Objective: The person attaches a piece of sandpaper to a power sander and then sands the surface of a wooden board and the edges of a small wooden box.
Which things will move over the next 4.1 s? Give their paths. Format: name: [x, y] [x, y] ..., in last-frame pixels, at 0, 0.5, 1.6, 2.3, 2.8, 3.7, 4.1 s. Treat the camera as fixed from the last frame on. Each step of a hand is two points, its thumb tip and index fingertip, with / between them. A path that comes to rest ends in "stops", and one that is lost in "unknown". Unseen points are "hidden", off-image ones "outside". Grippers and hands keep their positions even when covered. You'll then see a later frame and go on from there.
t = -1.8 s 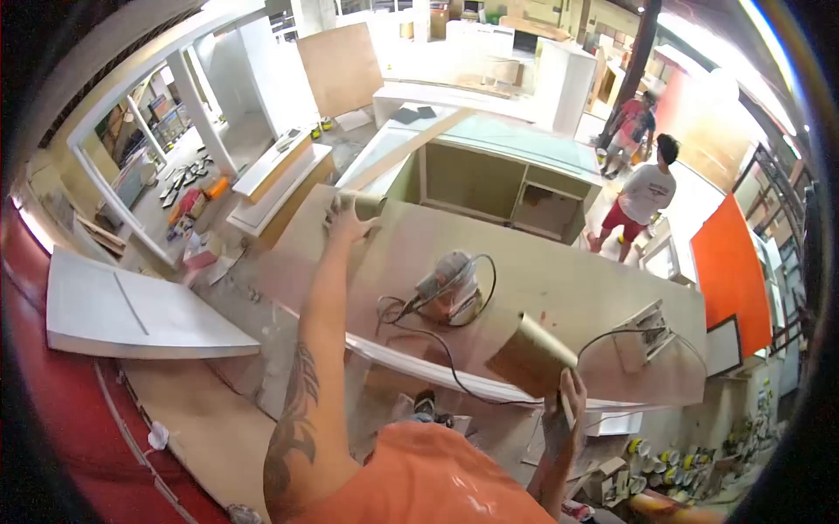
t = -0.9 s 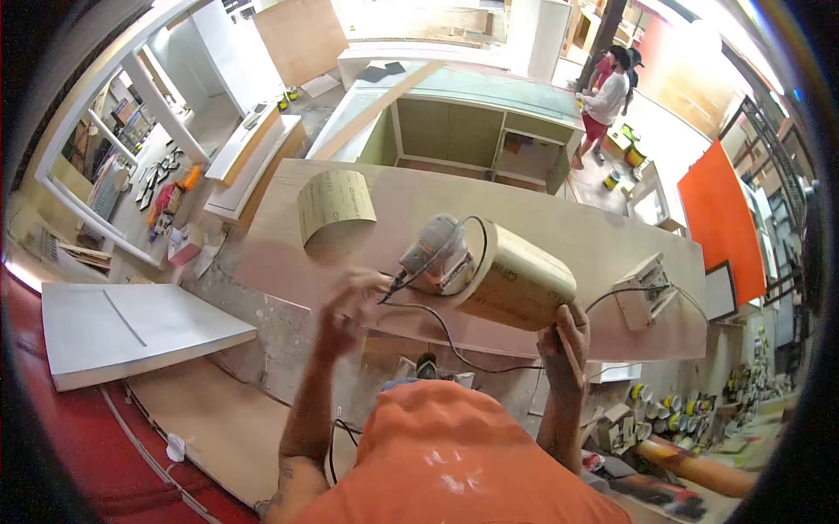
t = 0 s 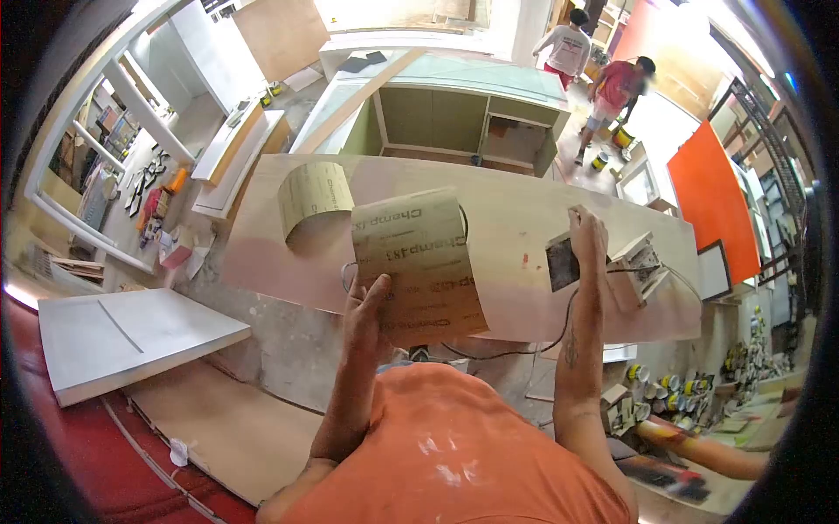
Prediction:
sandpaper sheet, black with printed tan back: [417, 269] [460, 285] [479, 326] [489, 335] [490, 334] [484, 303] [512, 300]
left hand: [380, 277]/[379, 254] [433, 278]/[433, 247] [459, 315]/[460, 301] [466, 322]/[470, 317] [465, 321]/[467, 312] [455, 310]/[457, 305] [477, 314]/[481, 312]
right hand: [572, 210]/[573, 209] [506, 336]/[484, 322] [513, 311]/[510, 303] [522, 316]/[520, 309] [515, 320]/[507, 315] [522, 278]/[513, 282] [551, 278]/[539, 279]

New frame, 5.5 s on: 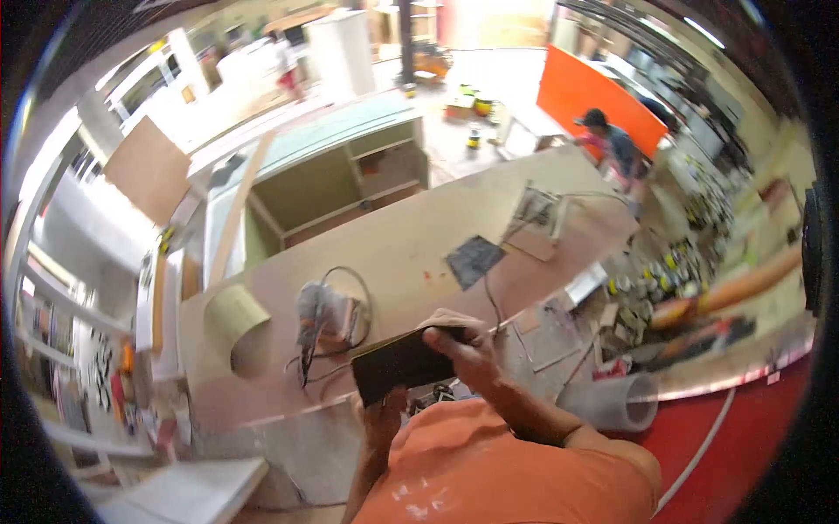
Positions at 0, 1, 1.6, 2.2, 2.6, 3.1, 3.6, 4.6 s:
sandpaper sheet, black with printed tan back: [406, 363] [414, 362] [376, 343] [402, 337] [391, 337] [360, 324] [354, 355] [360, 353]
flat metal scraper blade: [473, 261] [473, 261] [473, 261] [473, 261] [473, 261] [473, 261] [473, 261] [444, 247]
left hand: [396, 387]/[394, 385] [414, 396]/[413, 391] [370, 377]/[387, 391] [411, 366]/[407, 375] [401, 374]/[407, 380] [389, 378]/[391, 372] [375, 395]/[362, 382] [368, 384]/[351, 371]
right hand: [428, 330]/[420, 330] [447, 341]/[445, 340] [401, 316]/[398, 316] [428, 309]/[422, 311] [420, 323]/[418, 310] [389, 324]/[381, 285] [368, 330]/[359, 312] [454, 234]/[457, 222]

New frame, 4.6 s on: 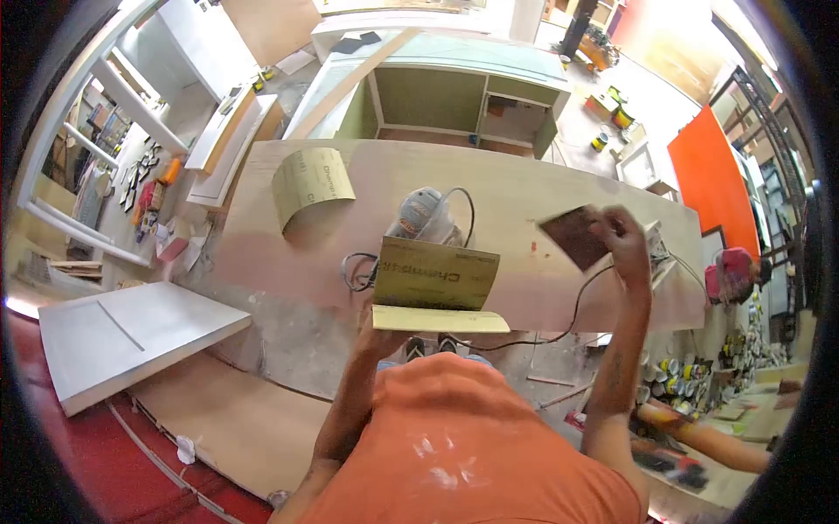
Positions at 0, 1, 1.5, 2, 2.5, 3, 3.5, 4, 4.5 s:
sandpaper sheet, black with printed tan back: [437, 286] [433, 255] [454, 239] [411, 239] [323, 285] [308, 301] [315, 309] [315, 311] [291, 374]
flat metal scraper blade: [575, 236] [509, 263] [528, 272] [486, 283] [428, 289] [402, 304] [368, 323] [342, 338] [322, 349]
left hand: [425, 320]/[416, 298] [424, 290]/[418, 273] [441, 282]/[433, 257] [407, 286]/[396, 256] [345, 331]/[329, 302] [335, 341]/[326, 319] [288, 348]/[312, 330] [303, 341]/[323, 345] [308, 404]/[323, 395]
right hand: [594, 231]/[601, 221] [484, 297]/[480, 301] [499, 297]/[495, 310] [460, 308]/[454, 324] [406, 325]/[415, 316] [382, 330]/[385, 305] [383, 307]/[385, 285] [378, 297]/[381, 283] [364, 367]/[367, 361]

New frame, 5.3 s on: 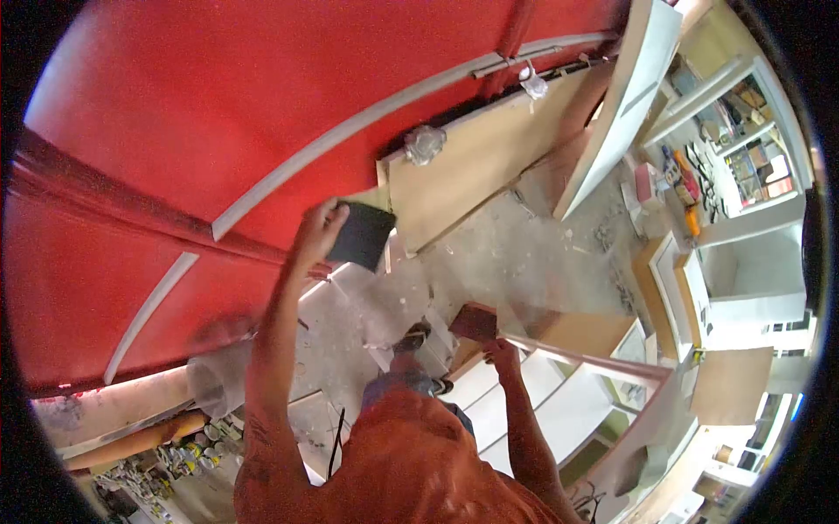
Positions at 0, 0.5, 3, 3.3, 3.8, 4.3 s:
sandpaper sheet, black with printed tan back: [361, 234] [330, 158] [492, 378] [434, 329] [423, 356] [531, 433]
curled tan sandpaper sheet: [647, 467] [647, 467] [647, 467] [672, 461] [564, 421] hidden
flat metal scraper blade: [473, 322] [421, 154] [560, 410] stops
left hand: [347, 210]/[340, 208] [324, 163]/[322, 159] [469, 347]/[465, 343] [412, 300]/[412, 303] [399, 330]/[398, 321] [516, 412]/[513, 401]
right hand: [489, 340]/[484, 345] [435, 167]/[429, 170] [643, 465]/[664, 460] [674, 470]/[679, 463] [557, 428]/[550, 424] [497, 427]/[496, 421]

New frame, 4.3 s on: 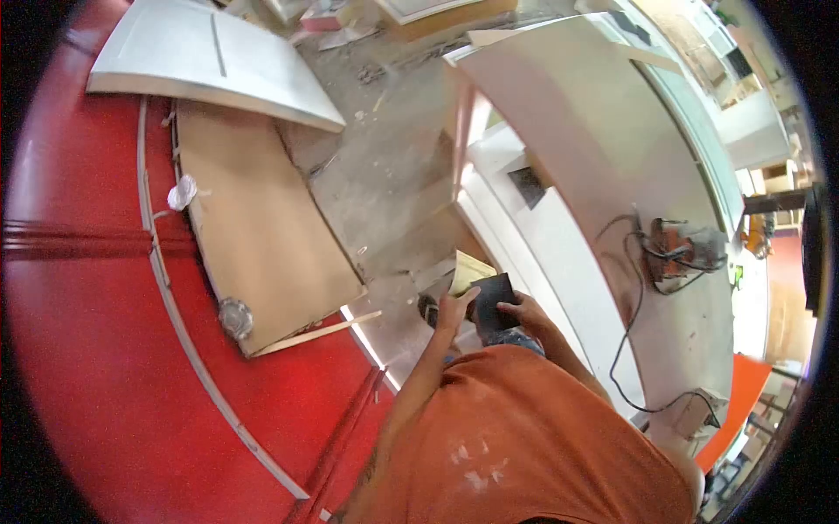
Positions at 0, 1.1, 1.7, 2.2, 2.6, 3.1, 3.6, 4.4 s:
sandpaper sheet, black with printed tan back: [494, 301] [693, 335] [683, 344] [729, 334] stops
orange and gray power sander: [684, 254] [684, 254] [688, 211] [663, 232] [674, 256] [677, 262] [680, 263] [678, 271]
worn gray sandpaper piece: hidden hidden hidden [688, 235] [694, 253] [696, 258] [698, 260] [692, 267]
left hand: [479, 291]/[470, 285] [634, 198]/[624, 188] [708, 222]/[713, 192] [643, 208]/[652, 224] [666, 248]/[667, 233] [674, 262]/[678, 220] [689, 234]/[686, 224] [680, 248]/[697, 236]
right hand: [497, 309]/[495, 301] [700, 343]/[704, 335] [677, 360]/[686, 350] [700, 299]/[704, 264] [699, 290]/[710, 272] [716, 294]/[705, 272] [717, 280]/[708, 256] [712, 289]/[700, 247]

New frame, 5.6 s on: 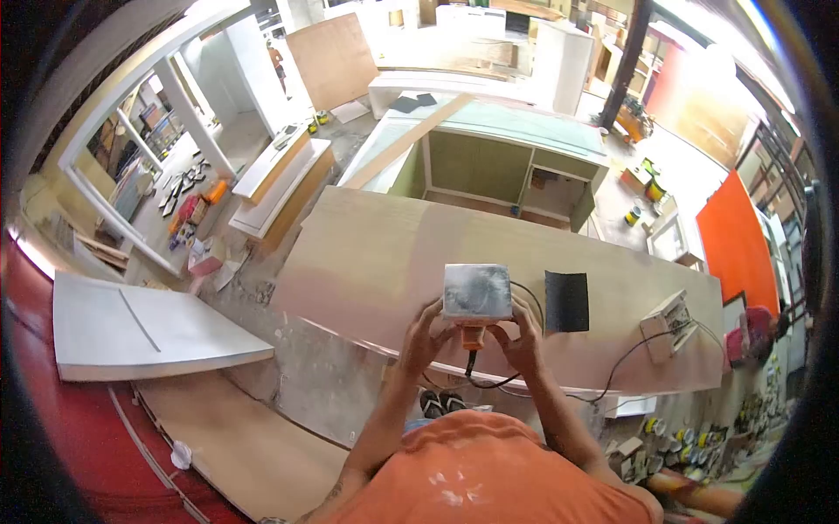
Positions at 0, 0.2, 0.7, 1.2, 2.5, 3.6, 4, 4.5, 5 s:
sandpaper sheet, black with printed tan back: [566, 301] [566, 301] [566, 301] [566, 301] [545, 226] [475, 244] stops
orange and gray power sander: [476, 300] [473, 300] [478, 308] [488, 366] [480, 309] [480, 313] stops
worn gray sandpaper piece: [476, 290] [473, 290] [479, 298] [331, 367] hidden hidden hidden hidden hidden
left hand: [457, 327]/[445, 299] [454, 323]/[448, 299] [459, 332]/[456, 326] [475, 338]/[468, 325] [439, 274]/[437, 256] [447, 262]/[446, 270] [444, 269]/[445, 273] [448, 285]/[453, 278] [444, 291]/[452, 279]
right hand: [490, 329]/[504, 300] [489, 324]/[501, 301] [504, 319]/[504, 306] [398, 337]/[381, 313] [557, 255]/[555, 239] [503, 268]/[500, 285] [505, 265]/[500, 283] [515, 269]/[502, 280] [513, 274]/[507, 288]

